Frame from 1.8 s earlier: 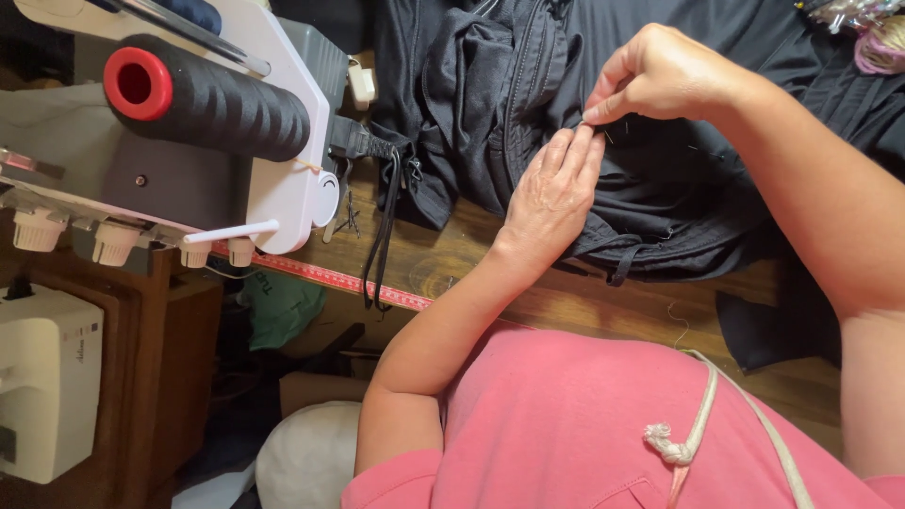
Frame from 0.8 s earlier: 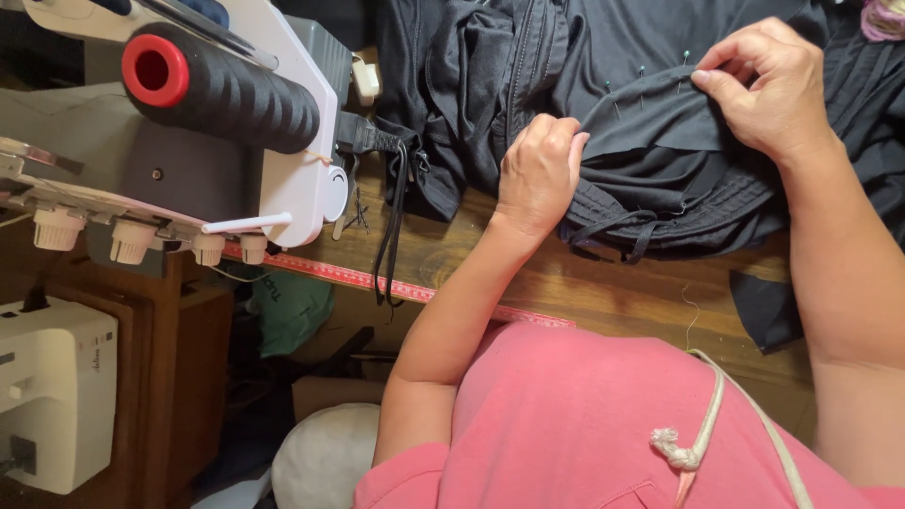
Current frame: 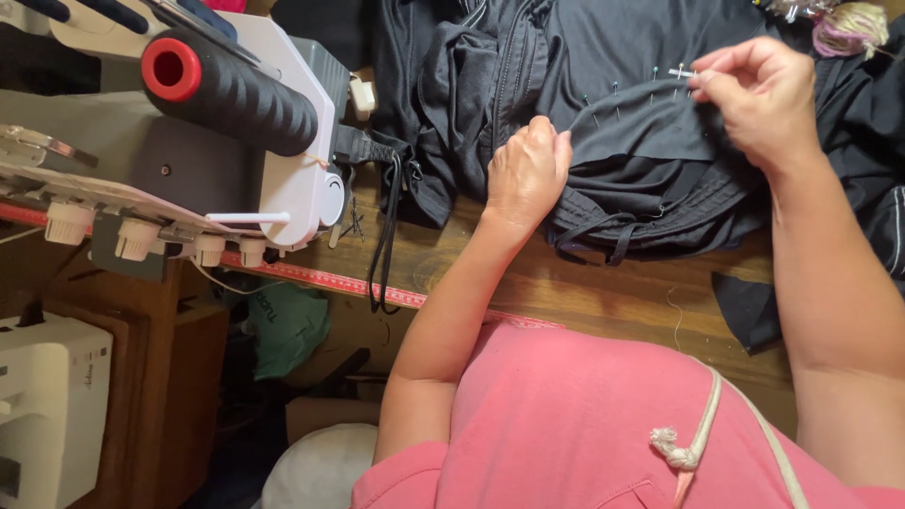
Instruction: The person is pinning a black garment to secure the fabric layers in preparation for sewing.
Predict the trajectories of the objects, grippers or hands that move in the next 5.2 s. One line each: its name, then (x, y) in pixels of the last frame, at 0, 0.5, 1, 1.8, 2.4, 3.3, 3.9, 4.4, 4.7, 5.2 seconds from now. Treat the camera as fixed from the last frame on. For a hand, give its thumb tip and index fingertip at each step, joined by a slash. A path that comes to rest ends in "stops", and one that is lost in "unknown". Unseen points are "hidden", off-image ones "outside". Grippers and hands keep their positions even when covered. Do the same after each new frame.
black garment: (619, 120) (614, 122) (623, 118) (643, 125) (620, 124) (595, 127) (598, 131) stops
left hand: (565, 138)/(546, 148) (544, 164)/(533, 117) (647, 168)/(691, 96) (597, 94)/(664, 55) (559, 152)/(546, 139) (583, 196)/(543, 178) (608, 200)/(534, 130) (605, 205)/(532, 140) (587, 188)/(541, 169) (573, 151)/(542, 115)
right hand: (701, 74)/(708, 76) (616, 143)/(626, 144) (713, 394)/(704, 374) (680, 235)/(698, 200) (598, 179)/(599, 142) (592, 136)/(581, 98) (589, 148)/(579, 107) (571, 133)/(575, 101) (556, 143)/(579, 98) (572, 142)/(574, 95)

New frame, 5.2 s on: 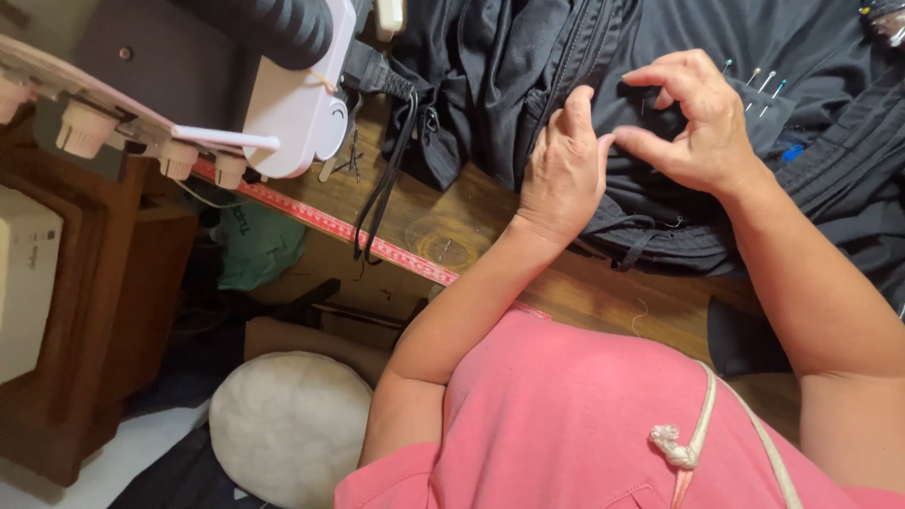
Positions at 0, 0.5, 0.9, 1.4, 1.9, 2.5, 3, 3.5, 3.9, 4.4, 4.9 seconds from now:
left hand: (608, 142)/(587, 94) (611, 147)/(589, 101) (613, 149)/(600, 113) (604, 152)/(590, 135) (608, 148)/(595, 161) (606, 132)/(585, 148) (602, 132)/(589, 144) (597, 133)/(593, 142) (590, 138)/(588, 142) (597, 134)/(587, 139) (596, 131)/(585, 143)
right hand: (612, 134)/(630, 80) (622, 117)/(618, 100) (619, 116)/(624, 107) (628, 113)/(628, 109) (633, 106)/(630, 98) (630, 90)/(637, 84) (644, 91)/(655, 80) (668, 74)/(660, 54) (674, 81)/(688, 14) (671, 80)/(650, 106) (671, 85)/(634, 103)

